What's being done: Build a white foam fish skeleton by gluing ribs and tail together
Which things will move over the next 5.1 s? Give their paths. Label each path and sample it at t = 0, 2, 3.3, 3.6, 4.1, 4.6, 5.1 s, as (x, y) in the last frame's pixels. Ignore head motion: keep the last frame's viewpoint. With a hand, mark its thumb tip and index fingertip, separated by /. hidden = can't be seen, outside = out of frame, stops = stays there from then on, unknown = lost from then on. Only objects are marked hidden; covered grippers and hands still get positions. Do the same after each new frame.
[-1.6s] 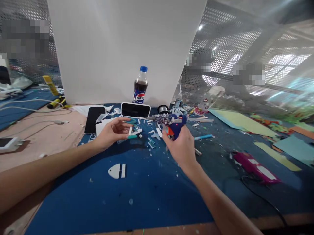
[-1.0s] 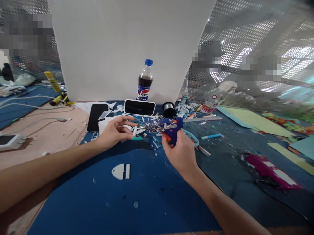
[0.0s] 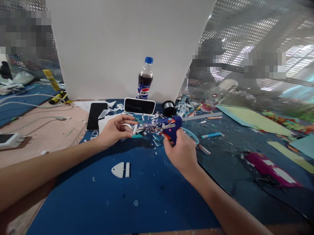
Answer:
blue hot glue gun: (169, 127) (205, 129) (206, 137) stops
white foam rib strip: (135, 129) (133, 126) (138, 134) (138, 136) (145, 134) (141, 138) (125, 162)
left hand: (135, 135)/(133, 120) (133, 131)/(133, 117) (135, 141)/(139, 122) (136, 142)/(140, 120) (124, 185)/(126, 140) (121, 166)/(124, 138) (112, 164)/(119, 141)
right hand: (167, 135)/(169, 130) (197, 129)/(202, 128) (140, 127)/(141, 136) (139, 129)/(141, 138) (146, 127)/(150, 137) (141, 130)/(150, 140) (122, 153)/(128, 159)

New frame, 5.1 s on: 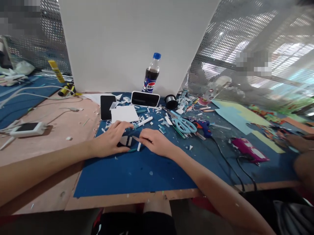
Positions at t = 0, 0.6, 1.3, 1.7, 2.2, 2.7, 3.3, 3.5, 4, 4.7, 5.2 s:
white foam fish head with first rib: (125, 140) (125, 140) (125, 140) (125, 140) (125, 140) (126, 138) (127, 136) (127, 134) (129, 131) (128, 141) (129, 145)
left hand: (130, 147)/(134, 129) (119, 164)/(131, 162) (121, 160)/(129, 159) (126, 150)/(131, 141) (128, 142)/(127, 132) (128, 141)/(128, 129) (128, 139)/(129, 127) (129, 137)/(131, 124) (130, 134)/(130, 121) (131, 144)/(135, 122) (130, 147)/(133, 130)
right hand: (139, 138)/(143, 143) (138, 138)/(143, 144) (145, 138)/(146, 138) (147, 143)/(143, 136) (145, 140)/(142, 136) (149, 131)/(147, 130) (149, 129)/(145, 129) (148, 129)/(144, 128) (145, 132)/(141, 126) (146, 139)/(142, 135) (145, 142)/(140, 137)

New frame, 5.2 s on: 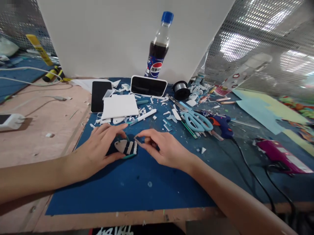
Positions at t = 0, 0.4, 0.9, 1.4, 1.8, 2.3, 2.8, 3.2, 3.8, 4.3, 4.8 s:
left hand: (123, 149)/(128, 127) (124, 148)/(127, 129) (125, 148)/(127, 130) (125, 147)/(129, 130) (125, 146)/(129, 135) (124, 145)/(129, 140) stops

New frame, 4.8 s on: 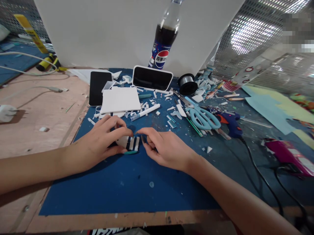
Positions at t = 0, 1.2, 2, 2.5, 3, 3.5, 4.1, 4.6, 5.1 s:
white foam rib strip: hidden hidden hidden hidden hidden hidden hidden (181, 103) (184, 112)
left hand: (126, 142)/(130, 137) (125, 144)/(130, 137) (127, 148)/(130, 138) (124, 146)/(131, 137) (116, 132)/(127, 126) (116, 125)/(121, 121) (111, 122)/(119, 119) (139, 122)/(142, 102) (182, 117)/(183, 102)
right hand: (145, 143)/(138, 135) (147, 143)/(138, 133) (150, 140)/(143, 132) (155, 138)/(146, 129) (176, 116)/(169, 117) (190, 105)/(185, 105) (167, 115)/(168, 114) (179, 102)/(180, 112) (191, 97)/(183, 112)

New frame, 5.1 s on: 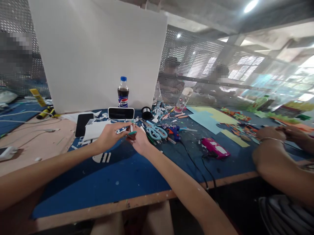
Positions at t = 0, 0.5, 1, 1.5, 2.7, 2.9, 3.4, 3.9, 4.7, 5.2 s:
blue hot glue gun: (174, 131) (174, 131) (174, 131) hidden (139, 121) stops
white foam rib strip: (132, 129) (129, 127) (116, 119) (113, 121) (115, 125) stops
left hand: (129, 131)/(132, 124) (127, 129)/(129, 124) (118, 123)/(116, 114) (114, 125)/(114, 118) (115, 128)/(112, 116) stops
right hand: (130, 121)/(132, 129) (128, 123)/(132, 128) (150, 120)/(153, 118) unknown

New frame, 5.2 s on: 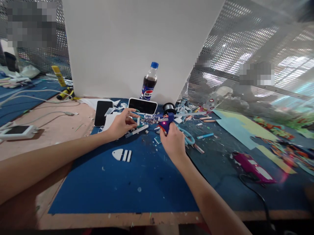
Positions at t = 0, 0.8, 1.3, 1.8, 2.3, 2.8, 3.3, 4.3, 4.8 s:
blue hot glue gun: (165, 121) (195, 128) (197, 136) stops
white foam rib strip: (138, 121) (139, 121) (144, 125) (151, 136) (150, 138) (139, 144) stops
left hand: (137, 125)/(136, 112) (138, 124)/(136, 111) (143, 128)/(142, 113) (149, 140)/(148, 120) (146, 140)/(148, 121) (119, 166)/(127, 157) (124, 173)/(130, 160) (124, 168)/(130, 156) (126, 165)/(130, 148)
right hand: (162, 128)/(164, 127) (189, 129)/(200, 129) (172, 121)/(177, 128) (155, 129)/(153, 141) (153, 129)/(152, 138) (140, 136)/(147, 144) (137, 138)/(142, 145) (141, 154)/(142, 140) (140, 153)/(141, 142)

